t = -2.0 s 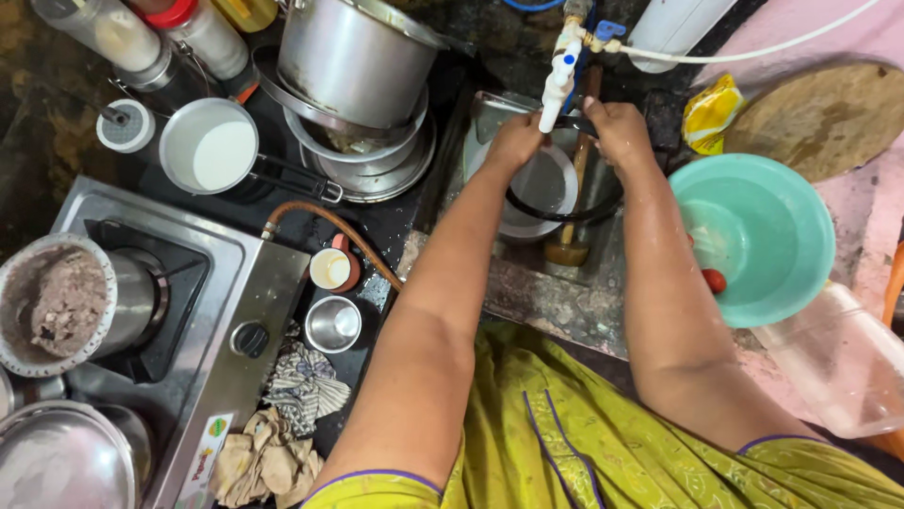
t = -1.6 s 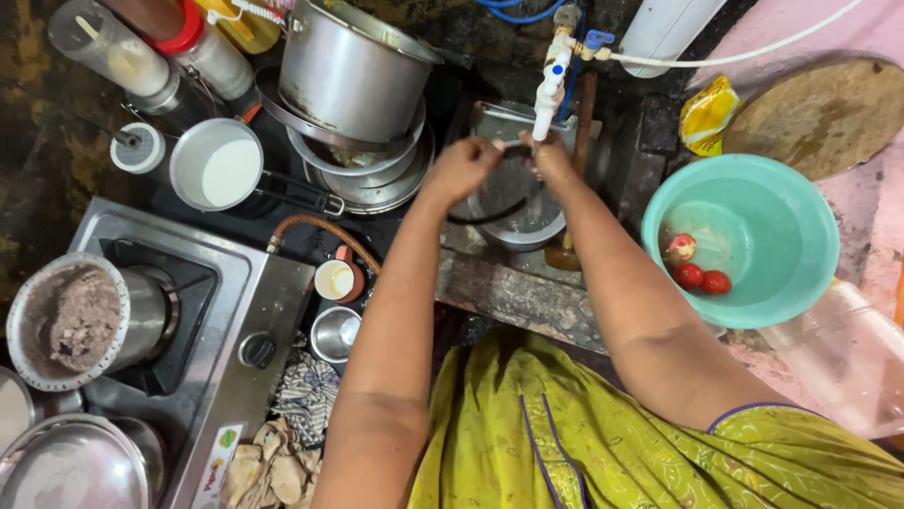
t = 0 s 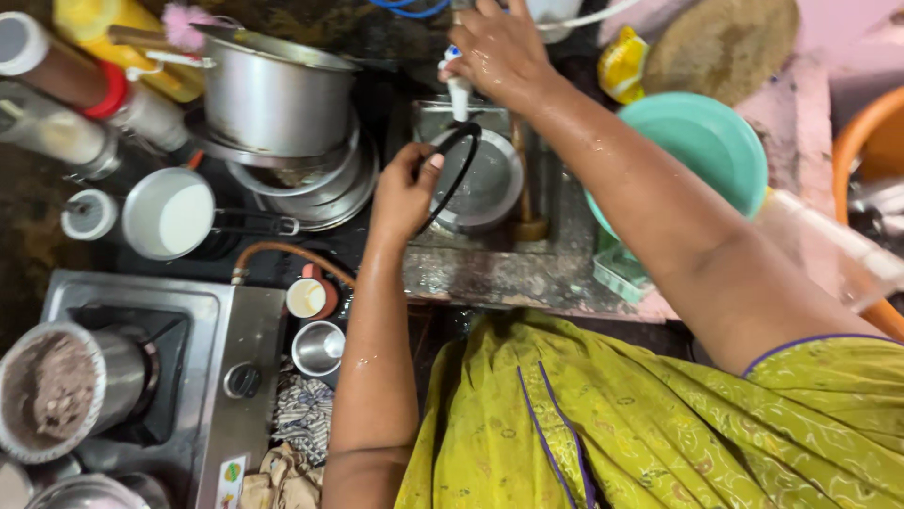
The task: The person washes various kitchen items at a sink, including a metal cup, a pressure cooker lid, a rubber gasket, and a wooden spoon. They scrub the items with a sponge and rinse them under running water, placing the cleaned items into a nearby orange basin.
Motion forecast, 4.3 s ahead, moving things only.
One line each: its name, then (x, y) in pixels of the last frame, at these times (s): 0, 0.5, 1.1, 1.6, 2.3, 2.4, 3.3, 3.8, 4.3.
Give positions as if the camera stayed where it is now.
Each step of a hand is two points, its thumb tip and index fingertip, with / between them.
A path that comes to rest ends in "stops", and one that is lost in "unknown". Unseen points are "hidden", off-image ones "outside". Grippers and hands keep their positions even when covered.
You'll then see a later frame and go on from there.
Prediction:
black rubber gasket ring: (446, 173) (731, 129) hidden hidden hidden hidden hidden hidden hidden
small round steel pot: hidden hidden hidden (477, 176) (540, 182) (515, 182) (536, 199) (513, 224) (491, 257)
green scrubbing sponge: (619, 263) (619, 263) (619, 263) (616, 263) hidden hidden (514, 128) (549, 187) hidden
white tap handle with blue dot: (453, 55) (472, 53) stops
left hand: (438, 154)/(431, 150) (547, 135)/(543, 119) (471, 184)/(467, 182) (445, 170)/(450, 171) (478, 146)/(518, 167) (478, 147)/(516, 159) (517, 174)/(517, 174) (474, 201)/(478, 203) (475, 239)/(486, 216)
right hand: (447, 74)/(455, 39) (821, 123)/(817, 116) (847, 230)/(844, 200) (605, 284)/(612, 267) (531, 213)/(532, 180) (528, 193)/(528, 166) (532, 134)/(515, 135) (537, 192)/(525, 189) (514, 275)/(516, 271)

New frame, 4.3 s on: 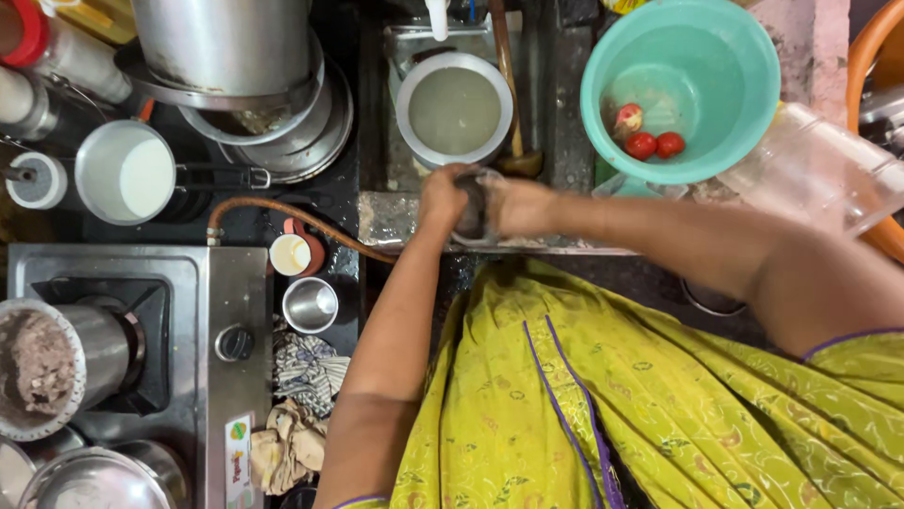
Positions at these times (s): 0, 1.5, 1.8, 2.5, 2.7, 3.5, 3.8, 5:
small round steel pot: (475, 206) (489, 170) (495, 187) (505, 187) (487, 202) (510, 199) (505, 188) (466, 111)
left hand: (457, 188)/(467, 162) (473, 162)/(494, 144) (487, 159)/(508, 149) (493, 166)/(512, 155) (480, 172)/(495, 162) (490, 180)/(511, 165) (478, 179)/(496, 152) (446, 79)/(442, 73)
right hand: (501, 223)/(503, 219) (473, 210)/(461, 206) (493, 229)/(478, 213) (471, 221)/(469, 206) (500, 237)/(494, 221) (501, 249)/(494, 225) (501, 235)/(498, 211) (439, 18)/outside

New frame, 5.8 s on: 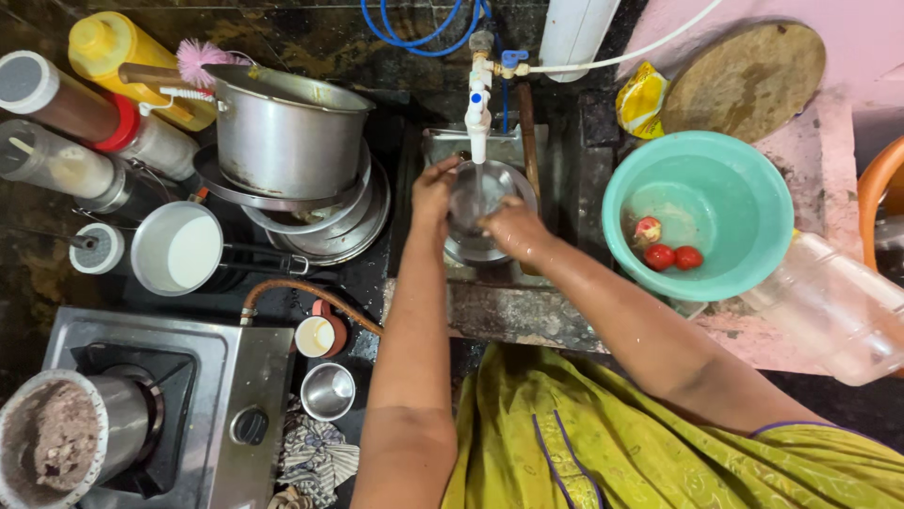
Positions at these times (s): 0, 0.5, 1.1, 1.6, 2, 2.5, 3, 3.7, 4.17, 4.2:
small round steel pot: (480, 201) (485, 201) (477, 204) (478, 211) (486, 215) (497, 195) (471, 206) (475, 208) (486, 219) (489, 216)
left hand: (452, 179)/(455, 163) (463, 209)/(479, 205) (443, 161)/(477, 177) (454, 164)/(462, 186) (448, 187)/(461, 187) (465, 169)/(471, 175) (450, 190)/(447, 168) (468, 50)/(467, 68) (521, 55)/(498, 86) (521, 57)/(498, 87)
right hand: (504, 238)/(481, 231) (514, 207)/(513, 198) (472, 187)/(467, 181) (476, 170)/(472, 171) (518, 178)/(516, 179) (476, 207)/(474, 203) (441, 157)/(441, 165) (510, 238)/(484, 234) (509, 226)/(497, 213) (513, 220)/(503, 206)

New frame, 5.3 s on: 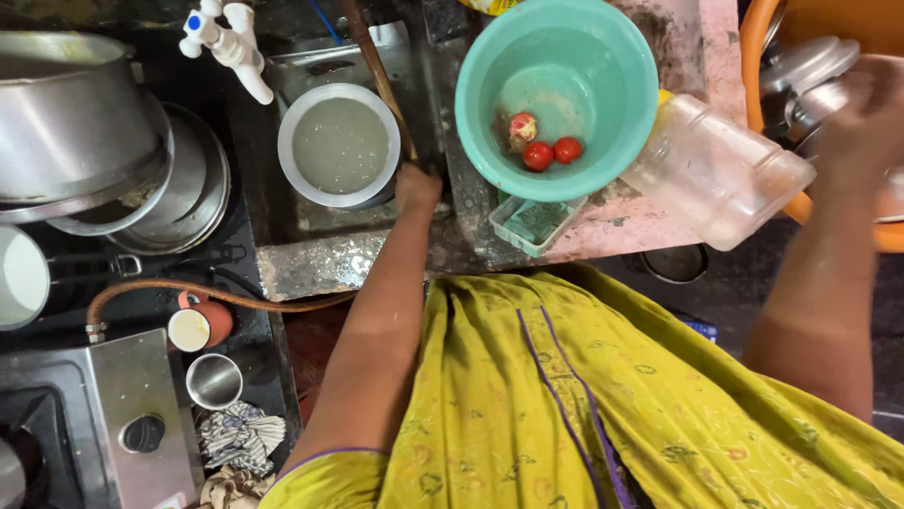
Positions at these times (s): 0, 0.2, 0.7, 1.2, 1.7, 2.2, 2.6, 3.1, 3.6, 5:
small round steel pot: (738, 125) (826, 112) stops
long-handled wooden masher: (387, 99) (386, 95) (427, 132) (372, 178) (360, 250) (374, 221) (393, 217) (397, 212) (361, 235) (365, 210)
green scrubbing sponge: (534, 221) (534, 221) (523, 218) (436, 129) (348, 170) (351, 88) (375, 74) (389, 73) (337, 127) (353, 78)
left hand: (432, 166)/(412, 168) (432, 166)/(403, 163) (435, 170)/(432, 178) (395, 262)/(397, 241) (369, 301)/(364, 268) (375, 296)/(358, 256) (392, 295)/(381, 253) (379, 282)/(383, 251) (356, 232)/(345, 212) (345, 221)/(350, 217)

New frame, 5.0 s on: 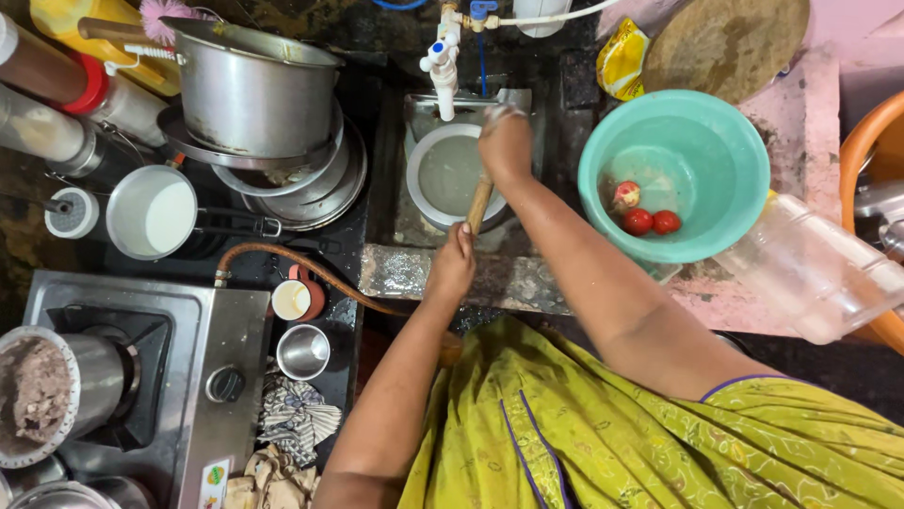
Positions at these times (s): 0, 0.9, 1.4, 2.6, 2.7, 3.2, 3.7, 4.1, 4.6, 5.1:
long-handled wooden masher: (473, 226) (480, 202) (481, 202) (426, 137) (426, 127) (426, 116) (420, 116) (432, 117) (430, 134) (423, 125)
green scrubbing sponge: (497, 117) (590, 219) hidden hidden hidden hidden hidden hidden hidden hidden
left hand: (469, 226)/(466, 226) (480, 210)/(493, 221) (481, 189)/(488, 189) (444, 135)/(441, 137) (446, 124)/(440, 126) (474, 115)/(481, 114) (433, 125)/(456, 124) (454, 116)/(463, 119) (449, 142)/(450, 139) (453, 138)/(447, 128)
right hand: (482, 118)/(490, 134) (567, 218)/(584, 211) (475, 85)/(487, 50) (482, 70)/(478, 76) (458, 41)/(461, 38) (449, 55)/(443, 43) (426, 121)/(423, 120) (445, 122)/(442, 122) (465, 27)/(461, 29) (457, 125)/(454, 130)

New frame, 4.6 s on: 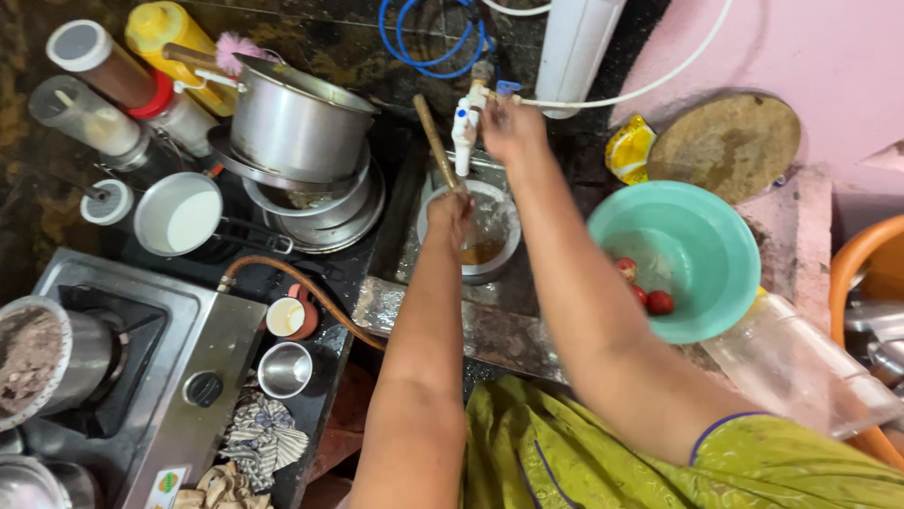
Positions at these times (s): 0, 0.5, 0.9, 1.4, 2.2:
long-handled wooden masher: (449, 180) (444, 170) (405, 103) (457, 202) (457, 202)
white tap handle with blue dot: (462, 113) (462, 113) (430, 113) (441, 118) (487, 147)
left hand: (464, 189)/(466, 187) (468, 185)/(464, 176) (445, 75)/(430, 94) (479, 88)/(468, 102) (582, 338)/(579, 292)
right hand: (494, 96)/(490, 97) (473, 174)/(470, 178) (418, 199)/(416, 199) (576, 186)/(568, 182) (750, 464)/(756, 443)

